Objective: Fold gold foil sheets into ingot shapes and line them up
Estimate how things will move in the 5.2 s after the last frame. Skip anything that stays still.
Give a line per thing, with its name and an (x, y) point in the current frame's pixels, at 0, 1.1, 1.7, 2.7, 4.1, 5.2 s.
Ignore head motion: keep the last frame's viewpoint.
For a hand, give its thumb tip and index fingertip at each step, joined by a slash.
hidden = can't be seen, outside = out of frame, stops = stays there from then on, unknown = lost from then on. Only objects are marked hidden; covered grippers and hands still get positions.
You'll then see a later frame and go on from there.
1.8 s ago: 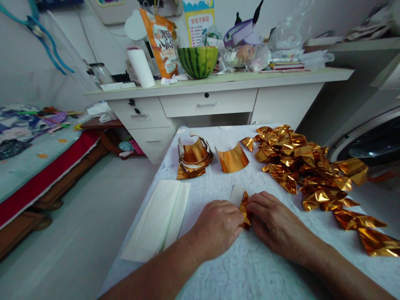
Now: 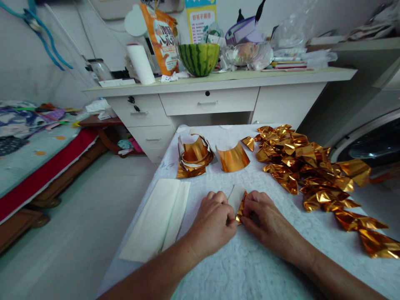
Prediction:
left hand: (232, 220)/(234, 226) (231, 221)/(232, 222) (228, 221)/(231, 221) (233, 221)/(233, 221) (240, 214)/(229, 177) (234, 209)/(235, 206)
right hand: (246, 217)/(248, 223) (243, 218)/(241, 215) (252, 218)/(232, 203) (247, 199)/(251, 198) (248, 196)/(247, 194) (249, 200)/(252, 203)

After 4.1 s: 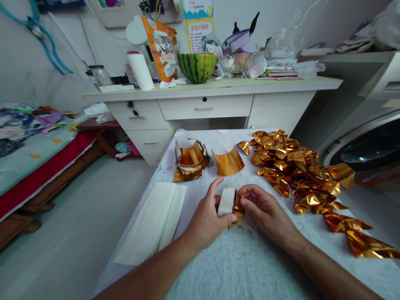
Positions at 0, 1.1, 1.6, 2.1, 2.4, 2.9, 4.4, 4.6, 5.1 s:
gold foil sheet with white backing: (232, 207) (236, 212) (237, 214) (233, 208) stops
left hand: (234, 217)/(224, 180) (229, 212)/(229, 209) (228, 215)/(236, 209) (227, 210)/(226, 204) (223, 213)/(227, 212) (222, 216)/(229, 220) (225, 218)/(227, 220) (226, 219)/(227, 221) (223, 220)/(227, 220)
right hand: (241, 199)/(241, 197) (243, 203)/(246, 206) (247, 203)/(246, 203) (244, 229)/(235, 226) (234, 225)/(233, 231) (235, 219)/(235, 223) (236, 217)/(236, 220) (234, 218)/(235, 219) (241, 218)/(236, 211)

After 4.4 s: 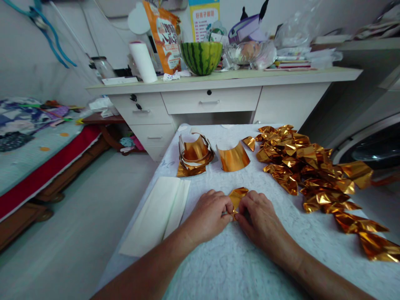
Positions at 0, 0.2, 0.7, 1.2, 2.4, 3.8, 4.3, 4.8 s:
gold foil sheet with white backing: (236, 202) (236, 202) (236, 204) (241, 205) (241, 212) (236, 204) stops
left hand: (229, 214)/(231, 216) (230, 215)/(231, 217) (227, 215)/(231, 216) (226, 215)/(232, 218) (226, 218)/(229, 210) (222, 194)/(228, 195) (229, 206)/(236, 206) (233, 228)/(237, 217)
right hand: (240, 213)/(240, 216) (238, 214)/(239, 215) (246, 214)/(240, 207) (257, 196)/(251, 193) (251, 203)/(253, 207) (247, 207)/(247, 210) (250, 212)/(246, 218) (254, 228)/(242, 222)

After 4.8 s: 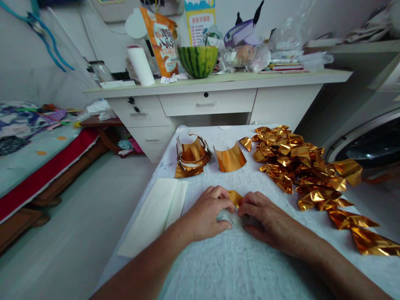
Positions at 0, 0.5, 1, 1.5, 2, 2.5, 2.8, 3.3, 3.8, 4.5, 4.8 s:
left hand: (230, 227)/(234, 216) (236, 228)/(236, 221) (233, 217)/(233, 220) (231, 215)/(233, 218) (230, 215)/(233, 218) (231, 215)/(232, 218) (231, 215)/(232, 218) (231, 214)/(232, 213) (231, 215)/(233, 213) (228, 215)/(232, 215) (219, 217)/(233, 210)
right hand: (251, 226)/(239, 221) (245, 220)/(243, 226) (246, 215)/(246, 217) (252, 211)/(245, 212) (247, 215)/(243, 212) (247, 215)/(242, 212) (246, 215)/(242, 212) (244, 213)/(239, 207) (250, 216)/(237, 206) (241, 218)/(239, 221) (244, 217)/(239, 220)

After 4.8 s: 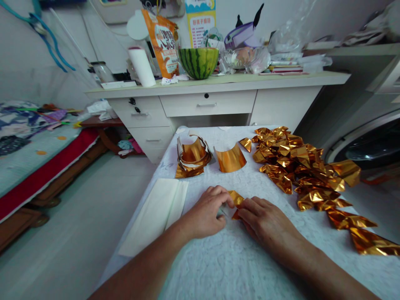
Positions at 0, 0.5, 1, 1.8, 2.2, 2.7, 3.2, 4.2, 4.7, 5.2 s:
left hand: (219, 217)/(233, 210) (217, 210)/(230, 200) (220, 200)/(224, 204) (226, 206)/(225, 212) (227, 208)/(225, 214) (230, 210)/(234, 209) (225, 205)/(228, 206) (224, 202)/(221, 207) (223, 201)/(217, 206) (222, 201)/(226, 203)
right hand: (244, 217)/(239, 221) (241, 213)/(244, 217) (247, 211)/(246, 216) (243, 210)/(243, 215) (242, 212)/(243, 218) (240, 212)/(243, 217) (244, 208)/(242, 213) (245, 201)/(247, 210) (245, 202)/(248, 210) (244, 202)/(240, 208)

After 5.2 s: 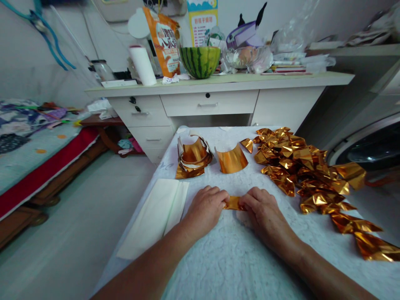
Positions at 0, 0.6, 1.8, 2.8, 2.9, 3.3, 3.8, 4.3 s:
left hand: (223, 203)/(227, 205) (226, 204)/(227, 205) (216, 204)/(227, 204) (215, 208)/(227, 205) (215, 211)/(227, 205) (221, 209)/(228, 204) (223, 201)/(229, 201) (224, 197)/(229, 199)
right hand: (245, 204)/(241, 210) (236, 202)/(237, 206) (248, 204)/(246, 198) (260, 205)/(252, 200) (254, 208)/(248, 205) (249, 205)/(244, 207) (248, 204)/(243, 205) (254, 203)/(244, 202)

